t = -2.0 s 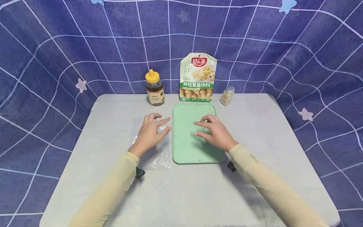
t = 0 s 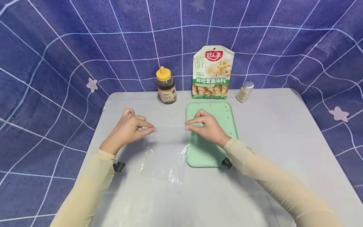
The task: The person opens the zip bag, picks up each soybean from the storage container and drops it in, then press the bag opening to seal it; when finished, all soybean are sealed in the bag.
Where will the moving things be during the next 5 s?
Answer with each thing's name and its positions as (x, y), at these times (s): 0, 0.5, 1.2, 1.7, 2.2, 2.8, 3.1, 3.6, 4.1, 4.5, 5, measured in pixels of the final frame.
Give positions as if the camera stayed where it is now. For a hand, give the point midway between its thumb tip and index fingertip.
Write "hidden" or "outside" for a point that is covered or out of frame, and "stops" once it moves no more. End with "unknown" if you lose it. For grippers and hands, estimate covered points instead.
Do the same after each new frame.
clear plastic zip bag: (164, 154) (165, 163) (166, 176) (168, 175) (157, 169) (162, 166) (163, 167) (165, 168) (168, 167) (171, 160) (173, 161)
left hand: (151, 130) (148, 142) (147, 148) (148, 149) (154, 141) (173, 148) (173, 144) (176, 144) (169, 151) (168, 139) (170, 142)
right hand: (182, 127) (181, 138) (180, 145) (178, 143) (179, 146) (180, 149) (182, 151) (176, 151) (179, 151) (184, 152) (178, 146)

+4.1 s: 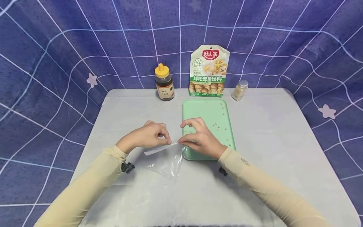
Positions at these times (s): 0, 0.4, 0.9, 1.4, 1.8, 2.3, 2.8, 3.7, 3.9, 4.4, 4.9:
clear plastic zip bag: (164, 159) (167, 152) (170, 154) (171, 154) (167, 154) (169, 160) (171, 160) stops
left hand: (166, 143) (165, 132) (167, 135) (159, 140) (147, 138) (149, 136) (150, 137) (159, 136) (160, 138) (162, 136) (162, 135)
right hand: (175, 143) (180, 145) (175, 139) (178, 142) (177, 149) (177, 148) (175, 138) (180, 140) (180, 139) (211, 140) (209, 156)

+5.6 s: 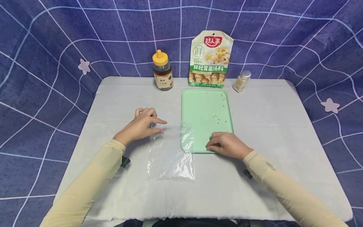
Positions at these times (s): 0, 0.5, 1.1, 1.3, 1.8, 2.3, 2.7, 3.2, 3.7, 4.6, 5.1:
soybean: (208, 149) (178, 126) (174, 128) (174, 128) (174, 128) (174, 128) hidden hidden hidden hidden hidden
soybean: (219, 131) (219, 131) (219, 131) (219, 131) (219, 131) (219, 131) (219, 131) (219, 131) (218, 132) (176, 125) hidden
right hand: (203, 149) (175, 127) (186, 115) (184, 121) (180, 124) (174, 120) (176, 122) (218, 127) (214, 134) (172, 126) (200, 119)

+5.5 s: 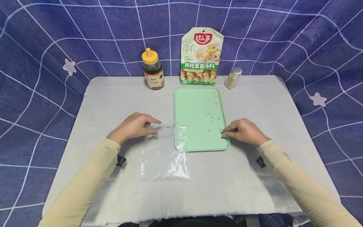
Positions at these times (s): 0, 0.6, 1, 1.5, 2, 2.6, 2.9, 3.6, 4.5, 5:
soybean: (222, 133) (222, 134) (209, 130) (167, 126) hidden hidden hidden hidden hidden hidden
soybean: (208, 131) (208, 131) (208, 131) (208, 131) (208, 131) (208, 131) (209, 130) (188, 123) hidden hidden
right hand: (219, 135) (219, 136) (205, 132) (163, 127) (173, 122) (206, 131) (205, 132) (184, 125) (179, 123) (216, 130)

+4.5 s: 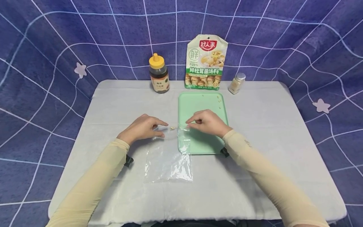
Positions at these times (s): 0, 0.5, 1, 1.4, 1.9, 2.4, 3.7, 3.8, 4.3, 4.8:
soybean: (223, 132) (223, 132) (222, 133) (220, 133) (177, 126) (175, 124) hidden hidden hidden hidden
soybean: (222, 123) (222, 123) (222, 123) (222, 123) (222, 123) (222, 123) (221, 123) (219, 123) (182, 126) (178, 126)
right hand: (184, 125) (220, 133) (219, 134) (216, 133) (175, 128) (174, 126) (217, 123) (215, 123) (179, 126) (175, 126)

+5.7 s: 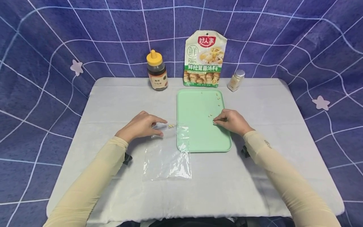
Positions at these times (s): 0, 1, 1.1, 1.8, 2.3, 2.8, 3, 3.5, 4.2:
soybean: (214, 122) (172, 122) (170, 123) hidden hidden hidden hidden hidden hidden
soybean: hidden hidden hidden hidden (213, 117) (208, 117) (196, 115) (173, 120) hidden
right hand: (210, 123) (170, 123) (167, 124) (206, 110) (209, 119) (205, 118) (192, 117) (170, 122) (192, 111)

